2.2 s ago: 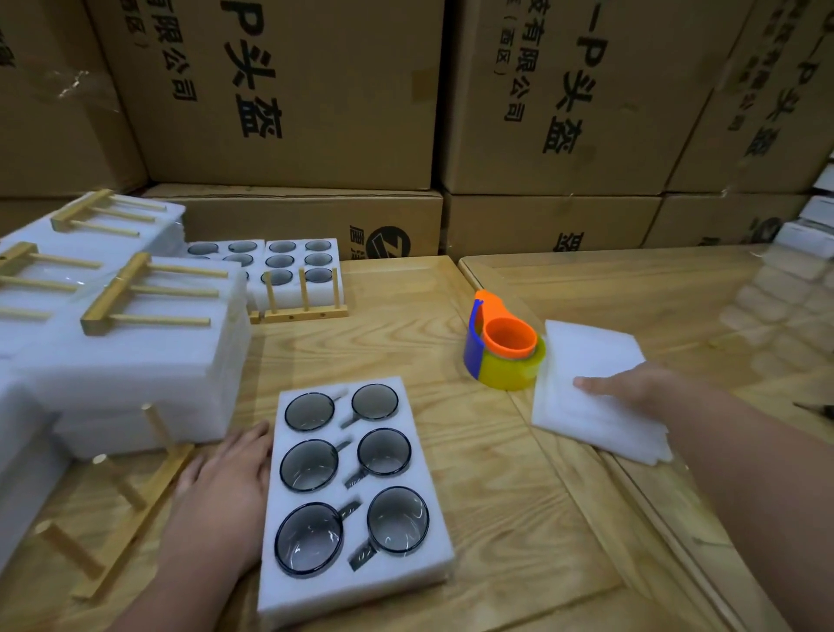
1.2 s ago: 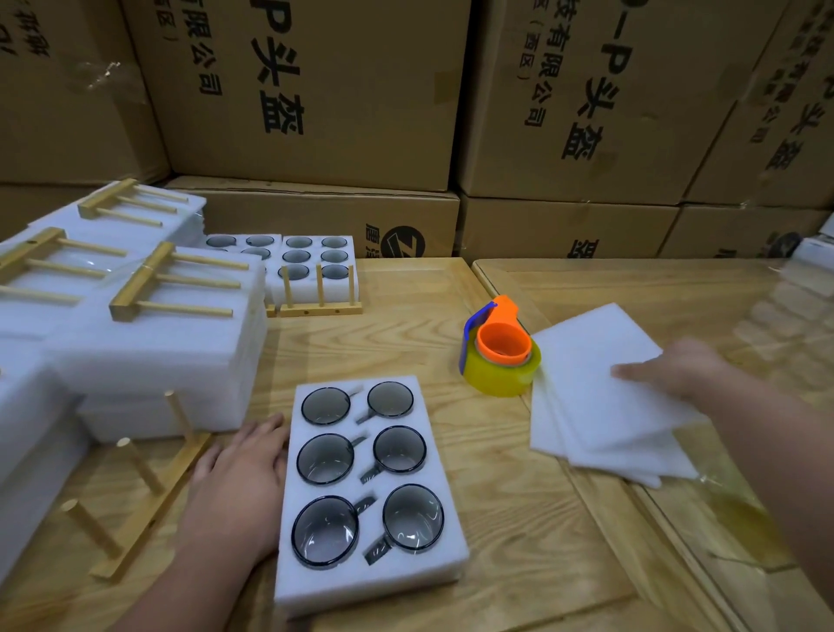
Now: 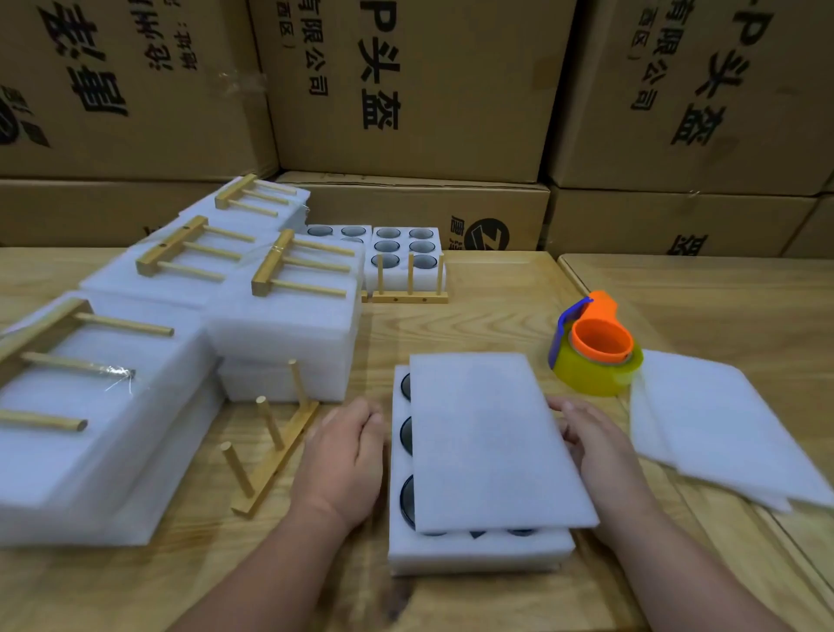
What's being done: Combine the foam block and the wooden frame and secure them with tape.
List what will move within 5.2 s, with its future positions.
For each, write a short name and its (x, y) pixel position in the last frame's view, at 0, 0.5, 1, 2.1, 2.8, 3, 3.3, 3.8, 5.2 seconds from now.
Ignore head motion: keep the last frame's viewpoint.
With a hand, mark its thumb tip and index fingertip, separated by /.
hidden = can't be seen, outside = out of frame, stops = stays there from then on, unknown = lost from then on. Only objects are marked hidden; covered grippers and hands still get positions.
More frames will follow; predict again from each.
white foam sheet: (490, 438) (472, 445) (472, 446) (471, 449) stops
wooden three-peg frame: (272, 446) (272, 446) (272, 446) (272, 446) (272, 446) (270, 438) (260, 464) (451, 427) (493, 436)
left hand: (373, 415)/(382, 436) (391, 430)/(378, 464) (384, 425)/(377, 463) (386, 435)/(384, 470) (303, 467)/(264, 431) (290, 428)/(275, 416) (257, 439)/(281, 428) (473, 405)/(476, 400) (504, 438)/(508, 423)
right hand: (560, 406)/(538, 404) (544, 426)/(531, 425) (549, 416)/(538, 411) (535, 429)/(525, 427) (540, 425)/(530, 439) (538, 429)/(532, 445) (538, 433)/(532, 443) (550, 421)/(548, 426) (570, 413)/(544, 404)

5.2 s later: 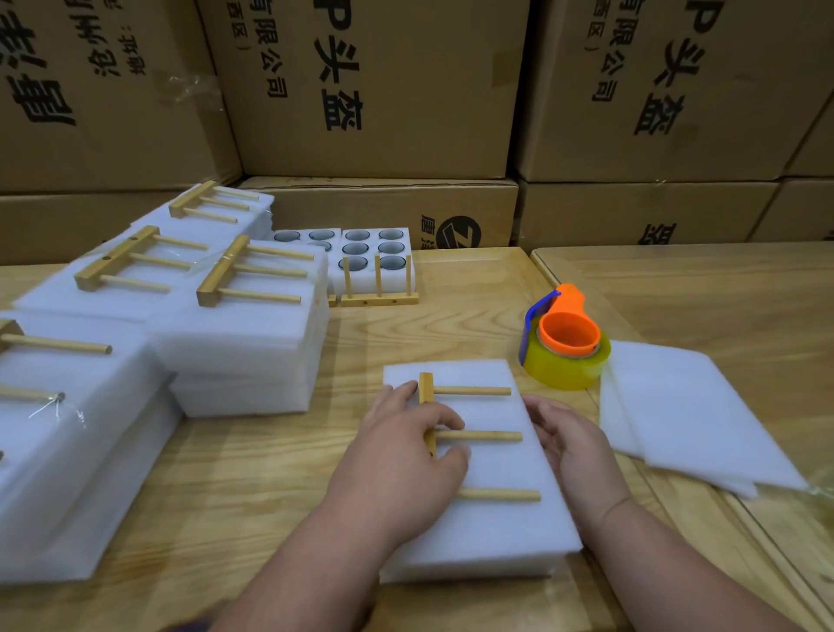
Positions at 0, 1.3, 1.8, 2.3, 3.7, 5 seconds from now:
foam block with six cups: (474, 482) (471, 483) (469, 500) stops
orange and blue tape dispenser: (564, 339) (564, 339) (564, 339) (563, 320) (472, 428) (493, 480)
left hand: (465, 441)/(469, 425) (403, 446)/(406, 397) (380, 460)/(378, 473) (377, 459)/(374, 468) (405, 404)/(461, 401) (476, 615)/(484, 516)
right hand: (537, 410)/(511, 402) (528, 416)/(520, 395) (563, 362)/(554, 356) (526, 345)/(555, 313) (566, 398)/(442, 381) (483, 554)/(453, 476)

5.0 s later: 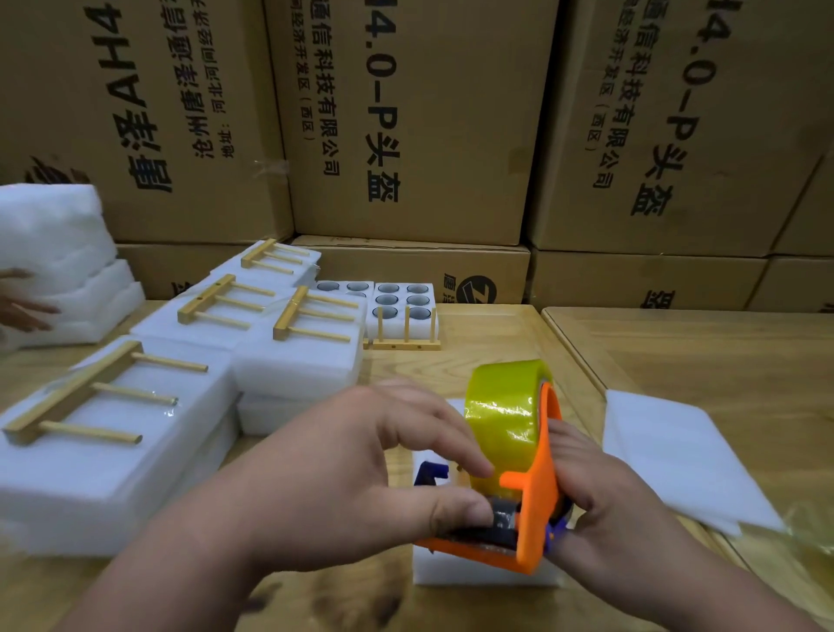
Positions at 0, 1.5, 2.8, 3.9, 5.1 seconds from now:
orange and blue tape dispenser: (506, 466) (570, 404) (497, 336) (525, 362) (571, 396)
left hand: (495, 514)/(501, 470) (343, 334)/(353, 349) (403, 471)/(409, 501) (410, 456)/(390, 436) (530, 472)/(465, 385)
right hand: (497, 529)/(476, 470) (594, 447)/(583, 418) (433, 301)/(471, 309) (462, 323)/(502, 330) (522, 348)/(554, 366)

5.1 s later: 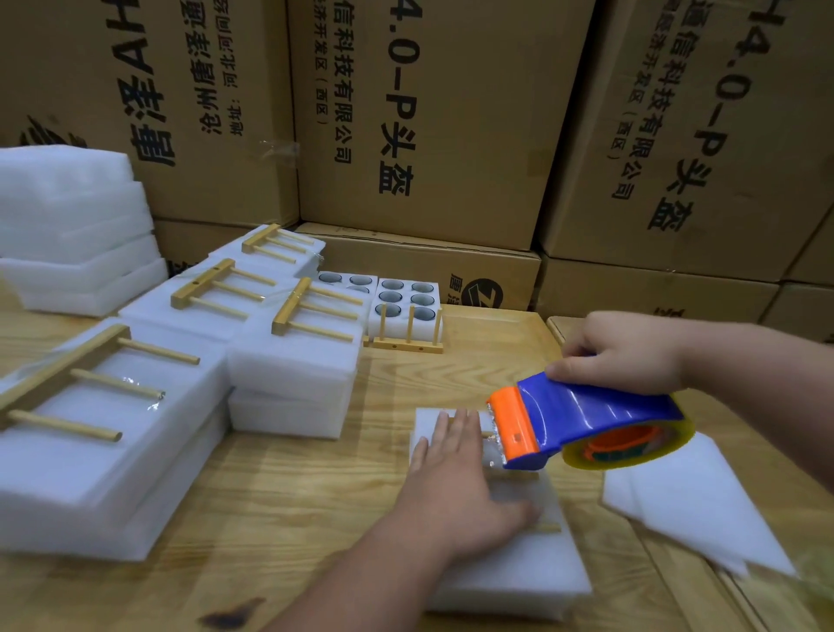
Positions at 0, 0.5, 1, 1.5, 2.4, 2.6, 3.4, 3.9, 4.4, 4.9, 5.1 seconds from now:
orange and blue tape dispenser: (589, 422) (584, 465) (574, 465) (580, 463) (657, 479) (651, 490) (678, 512) (671, 533) (613, 500) (652, 524) (682, 450)
left hand: (537, 498)/(472, 398) (538, 507)/(475, 414) (569, 503)/(488, 413) (587, 531)/(485, 417) (568, 528)/(518, 425) (561, 533)/(519, 426) (567, 530)/(557, 441) (567, 532)/(544, 435) (589, 552)/(544, 438) (581, 547)/(538, 431) (576, 545)/(538, 432)
right hand: (539, 365)/(571, 387) (565, 412)/(585, 442) (597, 501)/(547, 411) (605, 487)/(560, 400) (685, 504)/(627, 423) (669, 518)/(617, 444) (725, 546)/(641, 458) (665, 533)/(581, 477) (602, 481)/(598, 470) (648, 508)/(639, 482) (611, 454)/(660, 422)

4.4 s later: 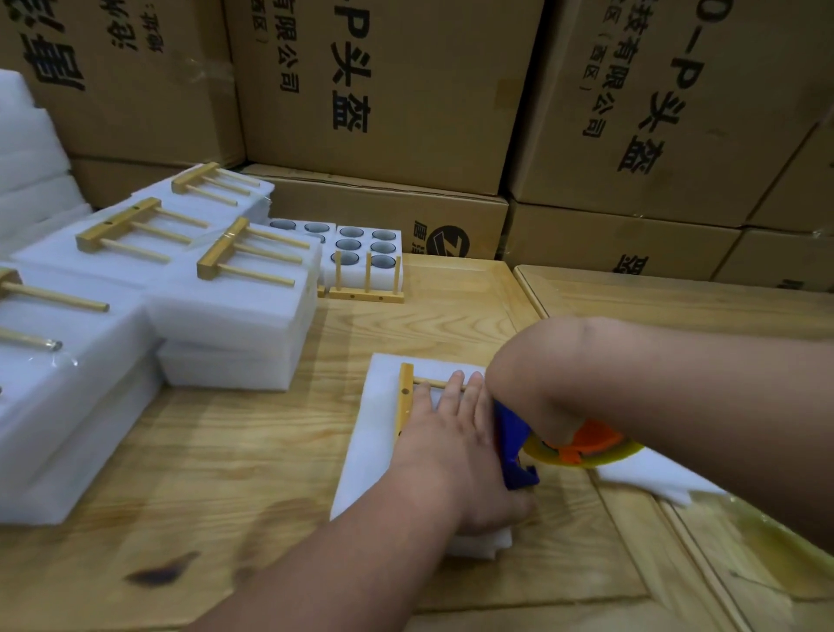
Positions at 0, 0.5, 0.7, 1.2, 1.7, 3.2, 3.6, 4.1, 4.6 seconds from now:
white foam sheet: (420, 440) (420, 440) (420, 440) (420, 440) (420, 440) (393, 451) (297, 473) (204, 456) (146, 463)
foam block with six cups: (420, 464) (420, 464) (420, 464) (420, 464) (420, 464) (391, 473) (297, 496) (209, 480) (154, 486)
wooden three-peg frame: (417, 417) (417, 417) (417, 417) (417, 417) (417, 417) (384, 425) (286, 444) (185, 426) (132, 438)
orange and blue tape dispenser: (560, 437) (597, 456) (630, 383) (560, 395) (573, 407) stops
left hand: (535, 487)/(497, 380) (528, 483)/(491, 374) (524, 481)/(491, 374) (522, 483)/(492, 378) (514, 483)/(496, 379) (482, 482)/(476, 427) (388, 518)/(393, 450) (272, 497)/(296, 439) (271, 480)/(304, 429)
right hand: (551, 419)/(547, 408) (594, 443)/(587, 419) (561, 392)/(612, 359) (538, 409)/(560, 380) (496, 430)/(504, 374) (482, 425)/(478, 433) (482, 430)/(477, 439) (482, 428)/(476, 439) (473, 427)/(472, 434)

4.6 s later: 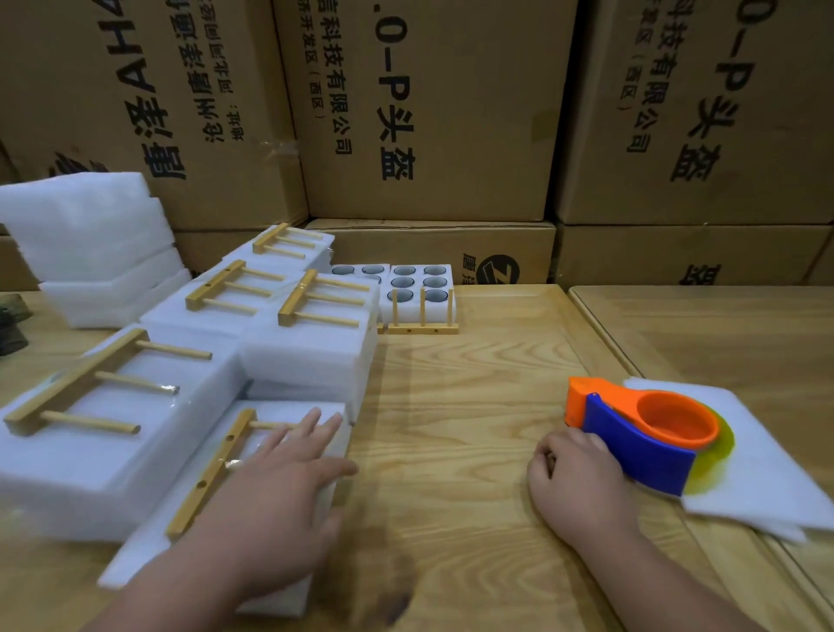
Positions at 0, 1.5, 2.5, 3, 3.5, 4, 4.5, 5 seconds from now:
foam block with six cups: (420, 291) (415, 283) (473, 322) (494, 349) (492, 399) (502, 466) (501, 463) (506, 476)
wooden three-peg frame: (422, 321) (420, 316) (455, 367) (460, 404) (417, 447) (402, 467) (400, 501) (400, 501)
left hand: (349, 507)/(375, 459) (465, 417)/(453, 394) (480, 403)/(410, 359) (507, 440)/(427, 361) (469, 463)/(374, 400) (424, 468)/(398, 422) (498, 585)/(518, 516) (481, 526)/(458, 445)
right hand: (539, 455)/(538, 463) (432, 323)/(457, 286) (469, 378)/(489, 356) (501, 411)/(505, 385) (513, 453)/(516, 427) (535, 485)/(549, 490) (546, 468)/(541, 487) (555, 479)/(554, 500)

